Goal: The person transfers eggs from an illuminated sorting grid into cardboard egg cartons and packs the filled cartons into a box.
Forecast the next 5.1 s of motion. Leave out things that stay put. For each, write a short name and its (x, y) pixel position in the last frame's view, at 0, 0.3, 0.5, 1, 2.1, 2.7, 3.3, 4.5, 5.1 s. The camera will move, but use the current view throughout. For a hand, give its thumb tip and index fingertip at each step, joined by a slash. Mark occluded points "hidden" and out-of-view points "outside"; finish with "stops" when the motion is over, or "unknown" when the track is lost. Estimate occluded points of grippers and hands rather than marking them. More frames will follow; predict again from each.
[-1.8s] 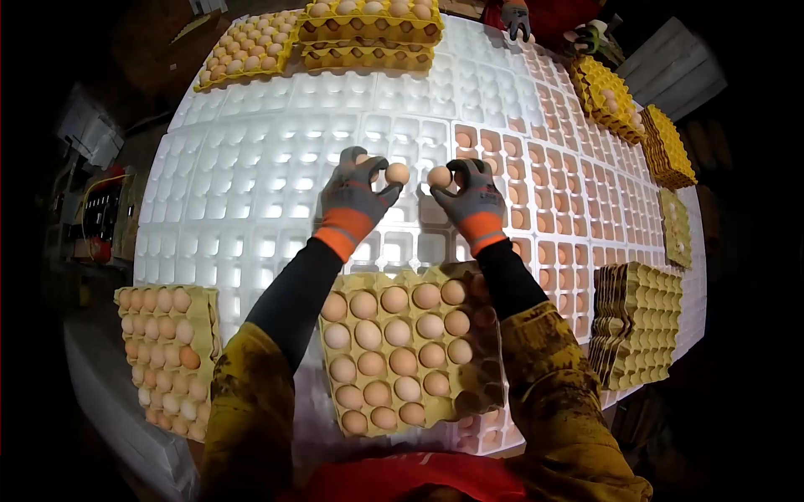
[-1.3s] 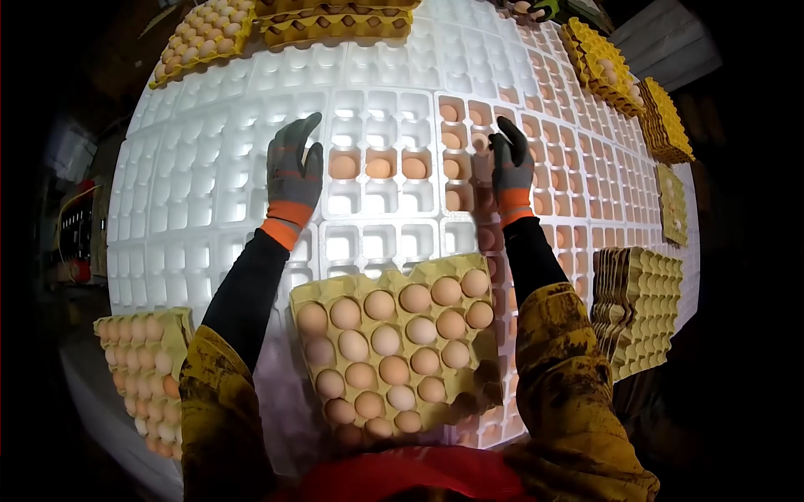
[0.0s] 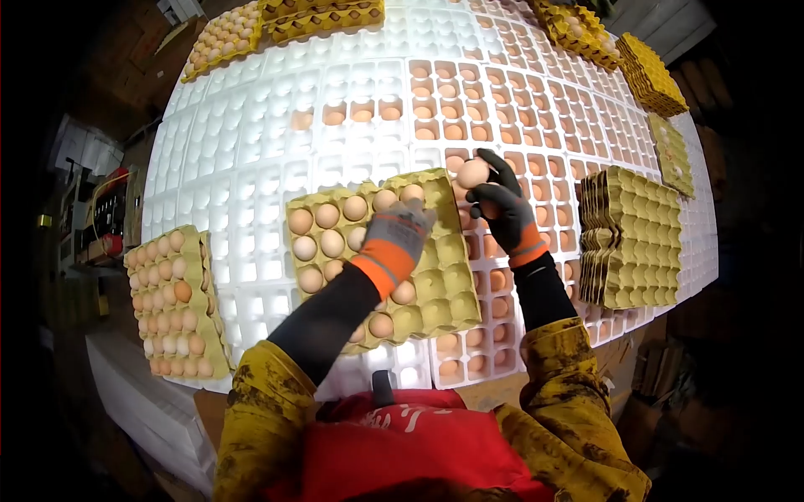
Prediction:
brown egg: hidden hidden hidden hidden hidden (361, 258) (348, 196) (296, 176) (296, 176)
brown egg: hidden hidden hidden hidden (401, 291) (401, 291) (398, 180) (331, 171) (331, 171)
left hand: (417, 234)/(420, 219) (368, 195)/(367, 174) (383, 211)/(375, 193) (296, 153)/(288, 138) (360, 245)/(363, 233) (350, 260)/(359, 243) (338, 209)/(329, 186) (274, 166)/(280, 151) (295, 275)/(295, 267)
right hand: (483, 189)/(475, 163) (426, 193)/(417, 184) (417, 179)/(423, 153) (325, 142)/(330, 122) (405, 224)/(398, 208) (433, 292)/(415, 262) (391, 193)/(398, 166) (405, 147)/(391, 134) (474, 245)/(475, 228)

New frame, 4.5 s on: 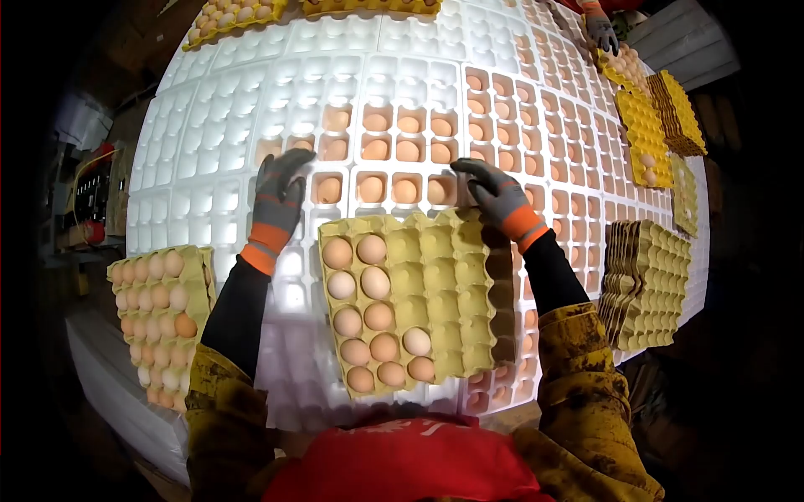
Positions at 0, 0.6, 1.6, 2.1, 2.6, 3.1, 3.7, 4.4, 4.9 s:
olive cardboard egg tray: (408, 301) (427, 298) (541, 317) stops
pale cream egg: (417, 341) (427, 345) (543, 366) (566, 363) hidden hidden hidden hidden hidden
left hand: (302, 179)/(311, 160) (335, 322)/(329, 307) (501, 406)/(501, 389) (521, 406)/(524, 382) (488, 384)/(489, 365) (330, 232)/(308, 211) (262, 228)/(254, 201) (455, 376)/(459, 348) (491, 332)/(488, 312)
right hand: (469, 181)/(456, 162) (525, 295)/(526, 277) (563, 388)/(561, 370) (565, 374)/(567, 347) (518, 382)/(524, 362) (370, 246)/(376, 226) (423, 219)/(414, 194) (565, 358)/(569, 335) (554, 338)/(558, 326)

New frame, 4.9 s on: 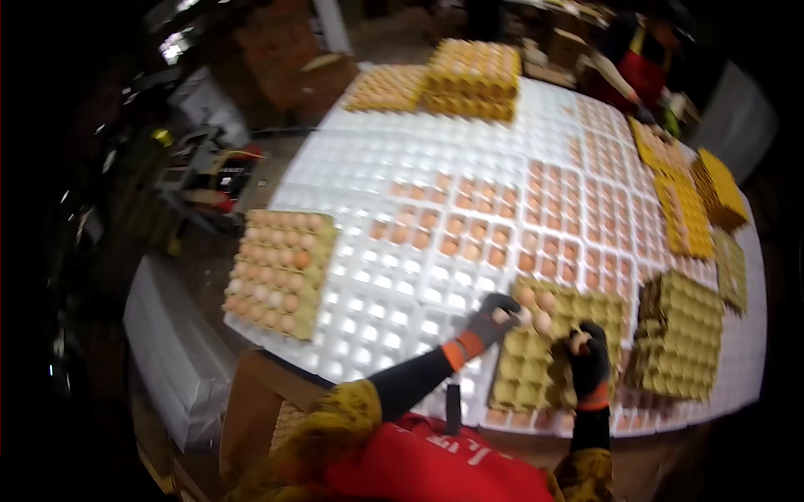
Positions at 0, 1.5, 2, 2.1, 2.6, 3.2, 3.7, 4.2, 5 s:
olive cardboard egg tray: (557, 348) (557, 348) (557, 348) (557, 348) (561, 345) (563, 350) (564, 353) (670, 313) (700, 346)
left hand: (517, 323)/(517, 307) (437, 271)/(434, 248) (397, 244)/(398, 224) (395, 249)/(399, 231) (399, 275)/(401, 259) (411, 264)/(411, 255) (417, 264)/(417, 254) (524, 335)/(534, 305) (486, 359)/(488, 342)
right hand: (572, 346)/(576, 336) (469, 278)/(473, 256) (488, 271)/(492, 257) (484, 282)/(485, 262) (598, 345)/(605, 327) (594, 373)/(604, 357) (608, 373)/(622, 355) (691, 380)/(692, 377) (687, 399)/(685, 404)

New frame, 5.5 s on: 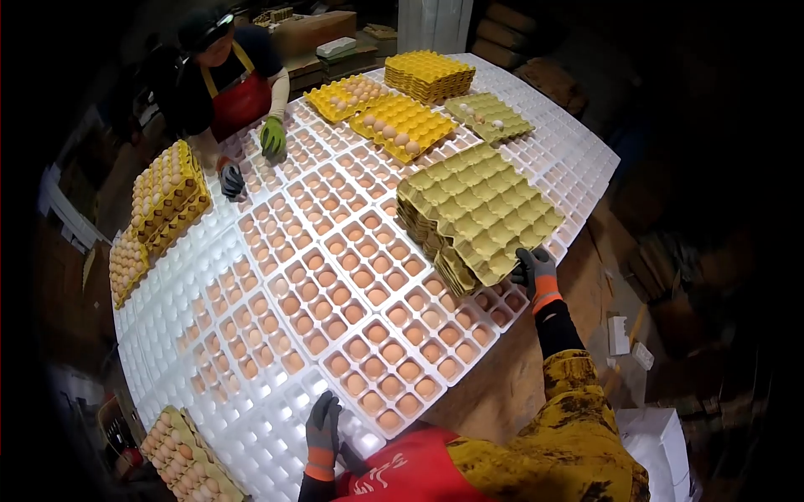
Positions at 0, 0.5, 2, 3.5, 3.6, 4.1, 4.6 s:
left hand: (333, 408)/(329, 394) (332, 419)/(324, 404) (213, 500)/(201, 485) (236, 412)/(223, 400) (233, 414)/(220, 401) (216, 431)/(197, 418) (186, 480)/(169, 466)
right hand: (517, 249)/(519, 254) (477, 220)/(488, 200) (214, 494)/(199, 477) (253, 384)/(248, 373) (259, 379)/(255, 371) (202, 406)/(188, 393) (224, 420)/(216, 409)

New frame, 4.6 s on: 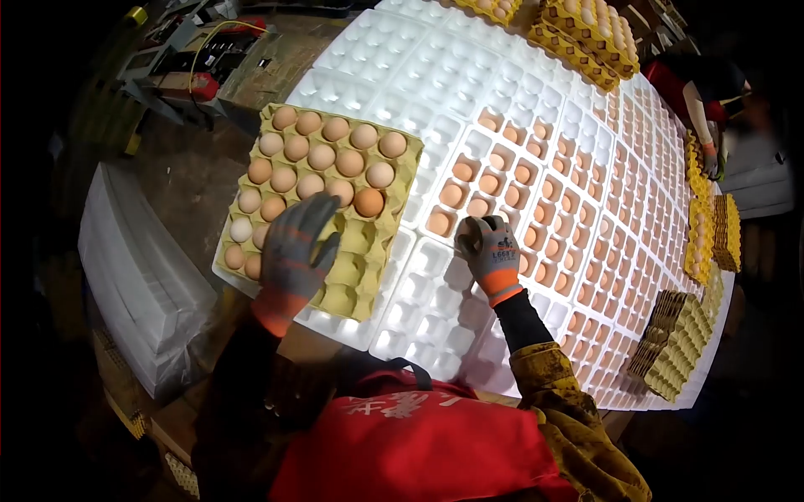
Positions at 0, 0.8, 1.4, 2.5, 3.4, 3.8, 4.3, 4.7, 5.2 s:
brown egg: hidden hidden hidden hidden hidden hidden hidden (295, 223) (515, 332)
left hand: (334, 238)/(339, 200) (326, 204)/(345, 184) (339, 158)/(344, 152) (470, 284)/(484, 259) (250, 290)/(258, 262) (223, 265)/(225, 240) (233, 226)/(235, 198) (262, 220)/(273, 190) (462, 334)/(471, 310)
right hand: (464, 239)/(470, 222) (420, 149)/(414, 136) (374, 141)/(358, 117) (543, 315)/(551, 297) (296, 313)/(290, 284) (302, 245)/(297, 231) (306, 228)/(307, 196) (294, 247)/(312, 216) (516, 346)/(534, 333)

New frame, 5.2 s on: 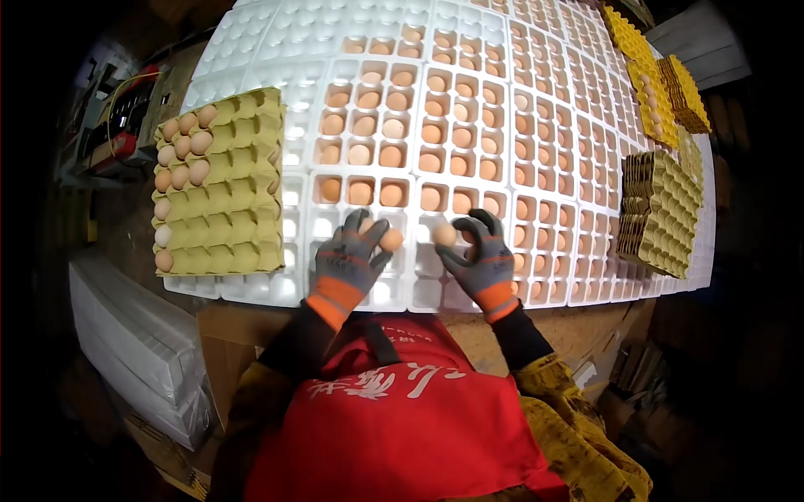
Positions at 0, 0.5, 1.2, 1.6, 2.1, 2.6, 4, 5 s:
brown egg: (163, 260) (163, 260) (160, 262) (131, 279) (112, 258) hidden hidden hidden
white egg: (163, 235) (163, 235) (163, 235) (163, 235) (124, 229) (145, 182) hidden hidden
left hand: (379, 253)/(375, 223) (339, 224)/(339, 199) (178, 259)/(154, 250) (137, 258)/(138, 251) (113, 233)/(121, 211) (169, 198)/(164, 176) (172, 223)/(145, 217) (128, 191)/(132, 175)
right hand: (441, 247)/(458, 226) (491, 236)/(491, 212) (182, 200)/(178, 175) (180, 137)/(185, 129) (201, 124)/(193, 102) (384, 185)/(393, 161) (257, 184)/(242, 156) (172, 101)/(168, 91)

